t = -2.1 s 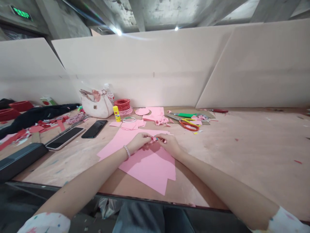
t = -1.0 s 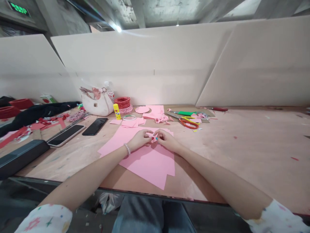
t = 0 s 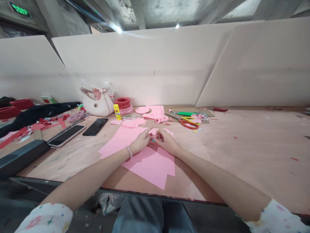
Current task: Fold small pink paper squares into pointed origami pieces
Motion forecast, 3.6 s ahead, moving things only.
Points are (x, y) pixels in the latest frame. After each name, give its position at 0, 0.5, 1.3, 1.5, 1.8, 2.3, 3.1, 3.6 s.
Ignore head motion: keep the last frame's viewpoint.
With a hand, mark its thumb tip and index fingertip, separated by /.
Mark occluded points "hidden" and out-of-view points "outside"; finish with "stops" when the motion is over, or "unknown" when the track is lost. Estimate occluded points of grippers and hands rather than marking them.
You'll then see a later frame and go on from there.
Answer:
folded pink origami piece: (154, 137) (155, 135) (156, 135) (160, 124) (161, 119) hidden hidden hidden
left hand: (152, 136)/(152, 127) (153, 135)/(156, 127) (153, 136)/(156, 138) (153, 138)/(157, 136) (146, 131)/(149, 128) (140, 120)/(139, 122) (148, 129)/(150, 127) (152, 132)/(155, 132)
right hand: (156, 138)/(157, 138) (156, 135)/(157, 140) (158, 133)/(157, 137) (160, 124)/(158, 124) (162, 120)/(161, 113) (158, 123)/(154, 122) (154, 122)/(154, 120) (154, 122)/(153, 122)

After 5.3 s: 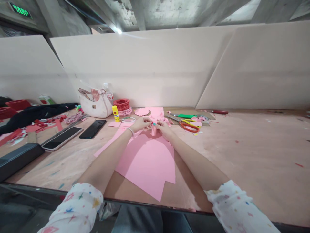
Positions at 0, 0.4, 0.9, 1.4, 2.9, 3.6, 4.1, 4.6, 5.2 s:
small pink paper square: (154, 129) (156, 128) (155, 127) (155, 124) (150, 119) (156, 123) stops
left hand: (154, 124)/(152, 125) (155, 123)/(153, 125) (154, 122)/(152, 123) (152, 121)/(151, 122) (145, 114)/(146, 118) (152, 126)/(154, 126) (152, 124)/(150, 127) (147, 123)/(146, 126) (151, 124)/(152, 126)
right hand: (154, 124)/(155, 126) (156, 121)/(155, 123) (155, 122)/(155, 126) (156, 123)/(156, 127) (157, 126)/(159, 128) (156, 123)/(157, 126) (158, 123)/(159, 126) (160, 121)/(163, 126) (157, 122)/(154, 122)

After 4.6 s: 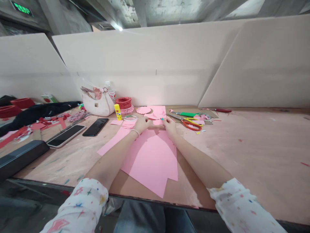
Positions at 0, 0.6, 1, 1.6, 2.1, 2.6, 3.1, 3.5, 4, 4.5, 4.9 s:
left hand: (149, 121)/(148, 124) (153, 123)/(154, 125) (154, 124)/(155, 127) (155, 126)/(157, 127) (155, 126)/(157, 128) (155, 125)/(158, 126) stops
right hand: (162, 120)/(165, 124) (159, 121)/(156, 120) (158, 122)/(158, 123) (158, 122)/(159, 122) (158, 122)/(159, 122) (158, 122)/(159, 122) (157, 121)/(158, 123) (157, 121)/(159, 123) (158, 120)/(159, 123) (158, 119)/(160, 122) (159, 120)/(163, 124)

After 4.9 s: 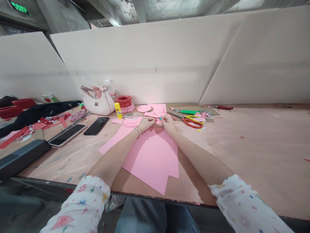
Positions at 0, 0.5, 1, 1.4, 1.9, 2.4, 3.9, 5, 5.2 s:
right hand: (160, 118)/(163, 122) (161, 118)/(161, 119) (158, 119)/(158, 120) (158, 120)/(157, 119) (156, 121)/(157, 119) (160, 122)/(158, 120) (161, 121)/(158, 114) (159, 121)/(157, 117) (159, 120)/(157, 118)

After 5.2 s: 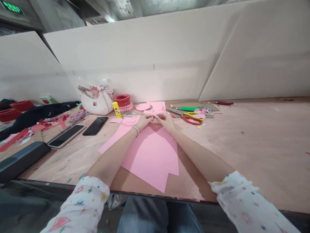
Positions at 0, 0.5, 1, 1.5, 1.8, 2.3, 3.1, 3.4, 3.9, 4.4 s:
left hand: (155, 118)/(157, 118) (156, 117)/(157, 117) (155, 119)/(156, 119) (155, 118)/(156, 120) (154, 119)/(156, 119) (153, 122)/(153, 123) (154, 122)/(156, 122) (154, 121)/(156, 121) (155, 120)/(155, 122) (156, 119)/(153, 123)

